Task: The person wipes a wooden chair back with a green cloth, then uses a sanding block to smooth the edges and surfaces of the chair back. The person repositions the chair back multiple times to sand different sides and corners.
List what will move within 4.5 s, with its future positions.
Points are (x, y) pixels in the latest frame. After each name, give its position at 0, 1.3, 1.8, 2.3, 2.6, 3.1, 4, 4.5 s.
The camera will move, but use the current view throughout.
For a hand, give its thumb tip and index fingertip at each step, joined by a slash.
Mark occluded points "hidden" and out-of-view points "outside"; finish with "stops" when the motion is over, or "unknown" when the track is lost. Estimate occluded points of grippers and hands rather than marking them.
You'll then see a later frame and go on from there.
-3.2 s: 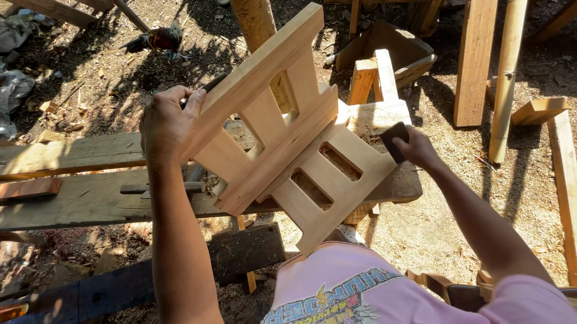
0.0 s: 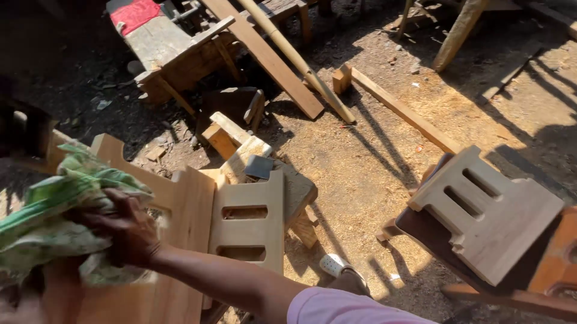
large slotted wooden chair back: (135, 225) (127, 243) (139, 243) (129, 246) (121, 239) (126, 248) (127, 244) (133, 247)
green cloth: (68, 212) (213, 108) outside (249, 75) (182, 280) (214, 106) (264, 117) outside
left hand: (34, 273)/(34, 283) (33, 267)/(46, 278) (42, 262)/(51, 271) (37, 264)/(52, 274) (37, 265)/(46, 275) (31, 272)/(44, 279) (32, 264)/(40, 271) (36, 263)/(51, 268)
right hand: (98, 237)/(81, 217) (238, 99)/(231, 91) outside (223, 145)/(220, 145) outside/(173, 306) (90, 213)/(81, 222) (240, 159)/(232, 155) outside

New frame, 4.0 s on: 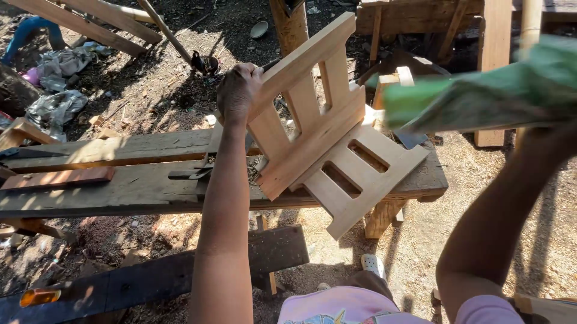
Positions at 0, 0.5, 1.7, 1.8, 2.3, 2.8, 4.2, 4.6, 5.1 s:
large slotted wooden chair back: (305, 103) (308, 108) (295, 101) (295, 100) (315, 101) (307, 97) (318, 108) (309, 101) (306, 105)
green cloth: (491, 95) (267, 267) outside outside hidden hidden hidden hidden hidden
dark curved sandpaper sheet: (269, 65) (275, 70) hidden hidden (284, 64) (278, 68) (210, 107) (252, 145) (292, 130)
left hand: (259, 66)/(256, 75) (263, 67)/(263, 78) (286, 75)/(279, 77) (275, 71)/(268, 74) (274, 68)/(266, 76) (269, 70)/(263, 81) (201, 116)/(202, 121) (256, 152)/(254, 154) (301, 124)/(293, 128)
right hand: (425, 114)/(419, 105) (269, 236)/(257, 226) outside outside (363, 166)/(357, 138) (341, 124)/(322, 106) (315, 44)/(327, 56) (314, 33)/(324, 43) (312, 37)/(326, 50)

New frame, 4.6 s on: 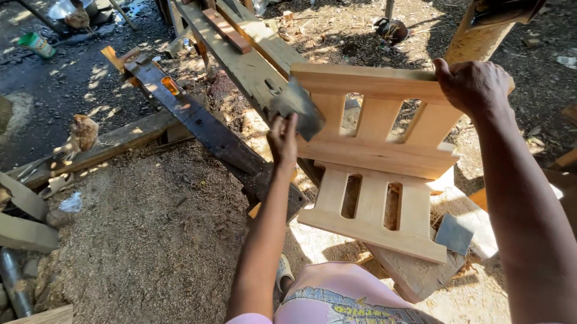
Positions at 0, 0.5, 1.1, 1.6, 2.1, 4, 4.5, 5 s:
dark curved sandpaper sheet: (298, 110) (333, 127) (334, 166) (326, 169) (324, 138) (365, 131) (358, 128) (350, 146)
left hand: (292, 116)/(295, 118) (344, 129)/(336, 126) (327, 161)/(337, 147) (328, 164)/(326, 149) (334, 140)/(319, 124) (372, 155)/(363, 129) (367, 133)/(365, 138) (363, 148)/(358, 150)
right hand: (437, 62)/(448, 81) (430, 64)/(441, 89) (426, 60)/(433, 86) (428, 59)/(436, 88) (428, 66)/(433, 93) unknown

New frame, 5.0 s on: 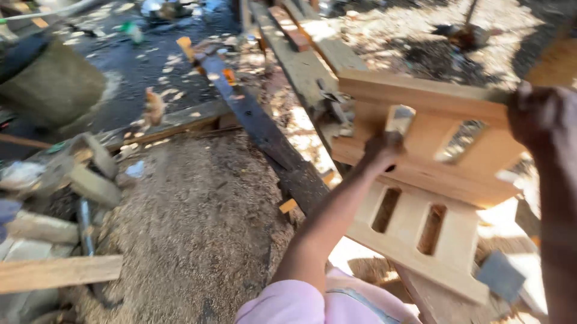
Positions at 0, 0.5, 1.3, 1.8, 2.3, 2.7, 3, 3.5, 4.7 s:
large slotted wooden chair back: (429, 137) (421, 144) (421, 139) (420, 144) (422, 142) (424, 140) (424, 142) (427, 141) (429, 141)
dark curved sandpaper sheet: (390, 157) (362, 174) (368, 174) (372, 170) (367, 163) (374, 145) (374, 141) (372, 146) (379, 147)
left hand: (405, 161)/(399, 162) (387, 154)/(380, 154) (376, 159)/(371, 156) (381, 156)/(372, 157) (380, 156)/(369, 156) (377, 156)/(373, 154) (380, 152)/(377, 153) (372, 158)/(369, 153) (391, 167)/(388, 160)
right hand: (544, 96)/(547, 121) (507, 89)/(508, 123) (502, 86)/(507, 121) (500, 89)/(505, 124) (502, 86)/(506, 121) stops

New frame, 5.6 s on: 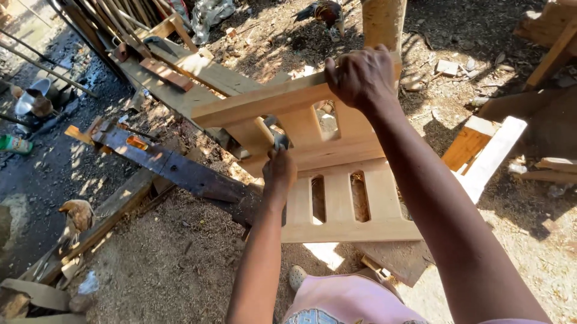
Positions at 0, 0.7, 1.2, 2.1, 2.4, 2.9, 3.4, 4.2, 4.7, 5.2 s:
large slotted wooden chair back: (299, 124) (297, 124) (299, 127) (298, 125) (296, 125) (300, 129) (286, 128) (286, 128) (286, 128) (293, 125)
dark curved sandpaper sheet: (280, 141) (269, 128) (270, 129) (285, 144) (285, 146) (274, 142) (276, 59) (284, 37) (283, 53) (319, 145)
left hand: (288, 156)/(278, 152) (274, 149)/(261, 116) (280, 148)/(259, 118) (287, 150)/(286, 144) (291, 153)/(285, 151) (278, 153)/(273, 158) (272, 34)/(277, 45) (268, 41)/(272, 22) (268, 53)/(270, 24) (277, 97)/(288, 87)
right hand: (328, 60)/(348, 84) (327, 55)/(346, 82) (330, 58)/(347, 79) (331, 59)/(348, 83) (327, 58)/(347, 82) (328, 62)/(347, 83) (314, 23)/(316, 2) (282, 45)/(284, 29) (282, 86)/(276, 39) (316, 163)/(315, 142)

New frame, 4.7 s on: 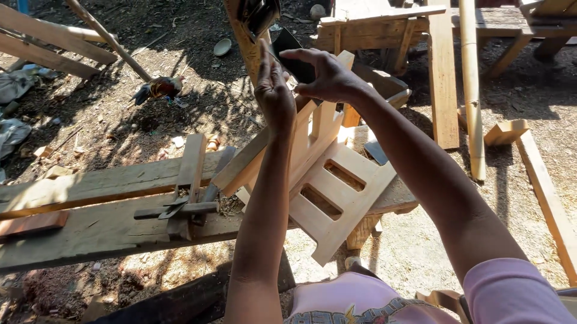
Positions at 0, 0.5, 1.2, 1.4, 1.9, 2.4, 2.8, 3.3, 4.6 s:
large slotted wooden chair back: (299, 140) (299, 132) (299, 134) (301, 132) (297, 129) (291, 127) (292, 128) (296, 126) (298, 126)
dark curved sandpaper sheet: (290, 56) (331, 133) (322, 121) (317, 120) (310, 127) (307, 127) (306, 129) (312, 131) (309, 120)
left hand: (276, 61)/(261, 39) (292, 103)/(280, 99) (282, 102)/(260, 120) (284, 100)/(261, 119) (291, 104)/(266, 117) (285, 103)/(264, 120) (288, 104)/(265, 118) (287, 100)/(261, 123) (293, 100)/(267, 119)
right hand: (296, 88)/(283, 44) (339, 148)/(325, 133) (340, 144)/(322, 120) (329, 137)/(313, 122) (318, 129)/(302, 125) (307, 125)/(312, 132) (303, 126)/(306, 131) (317, 131)/(303, 127) (315, 126)/(307, 128)

